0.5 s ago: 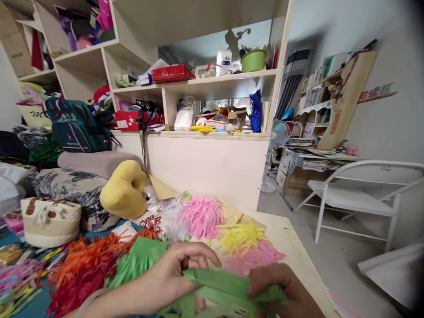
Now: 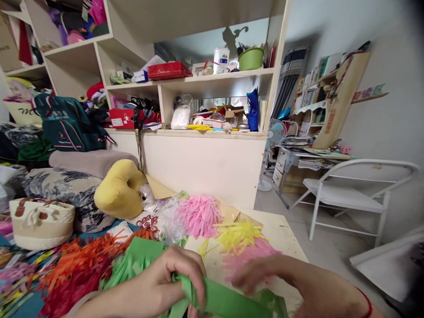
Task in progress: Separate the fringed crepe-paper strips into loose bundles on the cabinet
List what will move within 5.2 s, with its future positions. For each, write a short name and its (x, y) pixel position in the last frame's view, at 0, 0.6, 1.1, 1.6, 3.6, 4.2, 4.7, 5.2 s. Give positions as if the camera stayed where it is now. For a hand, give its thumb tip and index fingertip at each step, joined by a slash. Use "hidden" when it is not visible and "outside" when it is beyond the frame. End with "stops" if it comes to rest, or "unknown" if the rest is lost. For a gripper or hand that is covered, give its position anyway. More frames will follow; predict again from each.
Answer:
green fringed crepe-paper strip: (224, 300) (210, 288) (226, 297) (232, 303) (240, 304) (196, 284) (170, 275) (161, 280)
left hand: (208, 285)/(209, 315) (191, 317)/(217, 268) (215, 284)/(227, 287) (213, 297)/(219, 316) (240, 311)/outside (202, 281)/(202, 276) (168, 270)/(169, 269) unknown
right hand: outside/(239, 299) (231, 296)/outside (243, 296)/(230, 290) outside (250, 315)/outside (220, 269)/(210, 265) (172, 270)/(170, 279) unknown

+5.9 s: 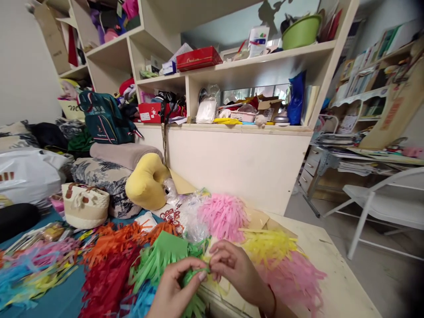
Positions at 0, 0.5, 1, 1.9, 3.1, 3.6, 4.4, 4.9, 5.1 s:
green fringed crepe-paper strip: (197, 283) (215, 293) (234, 306) (234, 287) (234, 281) (264, 256) stops
green fringed crepe-paper strip: (166, 254) (166, 254) (166, 254) (166, 254) (166, 254) (172, 260) (169, 258) (173, 265) (178, 267)
left hand: (205, 272)/(208, 272) (239, 292)/(246, 295) (245, 300)/(262, 300) (252, 283)/(261, 289) (217, 254)/(218, 239) (173, 240)/(161, 247) (169, 243)/(171, 240) (170, 249)/(178, 244) (170, 254)/(177, 253)
right hand: (207, 260)/(205, 252) (246, 294)/(247, 294) (255, 297)/(259, 300) (262, 282)/(258, 282) (276, 246)/(274, 253) (182, 261)/(181, 264) (177, 245)/(176, 254) (179, 253)/(172, 238) (187, 252)/(176, 243)

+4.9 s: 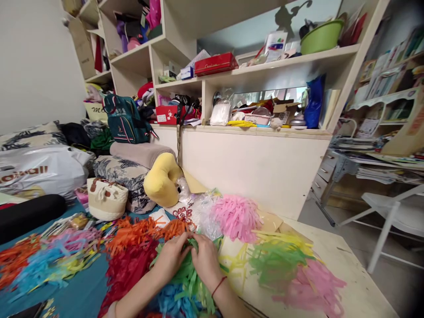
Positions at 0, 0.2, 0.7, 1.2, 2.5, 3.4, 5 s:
green fringed crepe-paper strip: (188, 261) (193, 263) (200, 249) (275, 229) outside (320, 302) outside
left hand: (187, 244)/(194, 241) (187, 249)/(193, 249) (177, 243)/(182, 244) (193, 229)/(193, 222) outside/(324, 276) (304, 297)/(280, 282) unknown
right hand: (195, 249)/(187, 234) (202, 249)/(191, 239) (216, 219)/(214, 222) (283, 209)/(275, 202) outside (342, 307)/(313, 265) outside

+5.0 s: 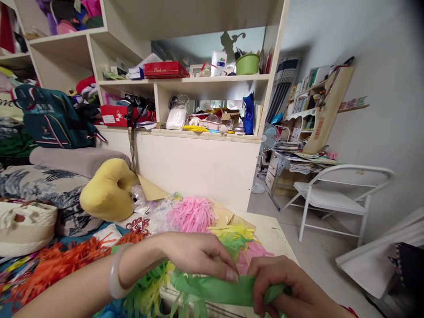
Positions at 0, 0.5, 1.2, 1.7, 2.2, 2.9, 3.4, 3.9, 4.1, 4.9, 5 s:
green fringed crepe-paper strip: (225, 290) (240, 286) (237, 284) (238, 297) (238, 307) (229, 295) (232, 287) (243, 295) (241, 299) (228, 293) (226, 287)
right hand: (275, 305)/outside (254, 311)/(232, 271) (239, 292)/(233, 289) (257, 306)/(249, 310) unknown

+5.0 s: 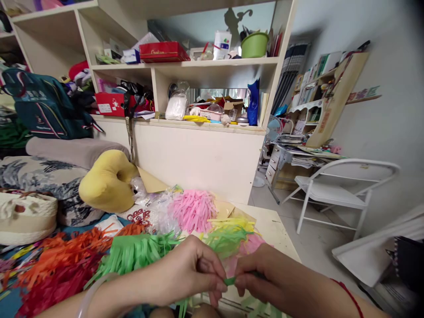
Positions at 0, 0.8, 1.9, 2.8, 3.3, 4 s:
green fringed crepe-paper strip: (229, 282) (173, 259) (139, 272) (185, 266) (185, 274) (199, 285)
left hand: (229, 288)/(233, 295) (173, 254)/(174, 252) (145, 257)/(153, 258) (196, 257)/(201, 258) (197, 265)/(205, 261) (203, 275)/(211, 265)
right hand: (236, 279)/(237, 304) (172, 253)/(178, 270) (159, 221)/(161, 220) (200, 254)/(199, 254) (203, 258)/(206, 256) (204, 269)/(204, 263)

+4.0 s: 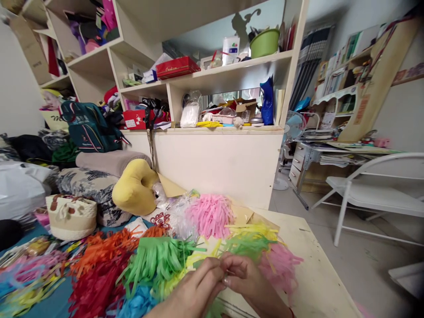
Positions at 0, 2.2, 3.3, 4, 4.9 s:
green fringed crepe-paper strip: (217, 296) (255, 244) stops
small orange fringed crepe-paper piece: (154, 232) (143, 220) (236, 273) (205, 251) (152, 222)
orange fringed crepe-paper stack: (105, 247) (105, 247) (105, 247) (105, 247) (121, 231)
left hand: (221, 286)/(229, 276) (145, 199)/(144, 207) (232, 263)/(219, 264) (209, 227)/(210, 230) unknown
right hand: (222, 279)/(221, 273) (145, 291)/(148, 265) (251, 271)/(243, 243) (208, 255)/(212, 215) unknown

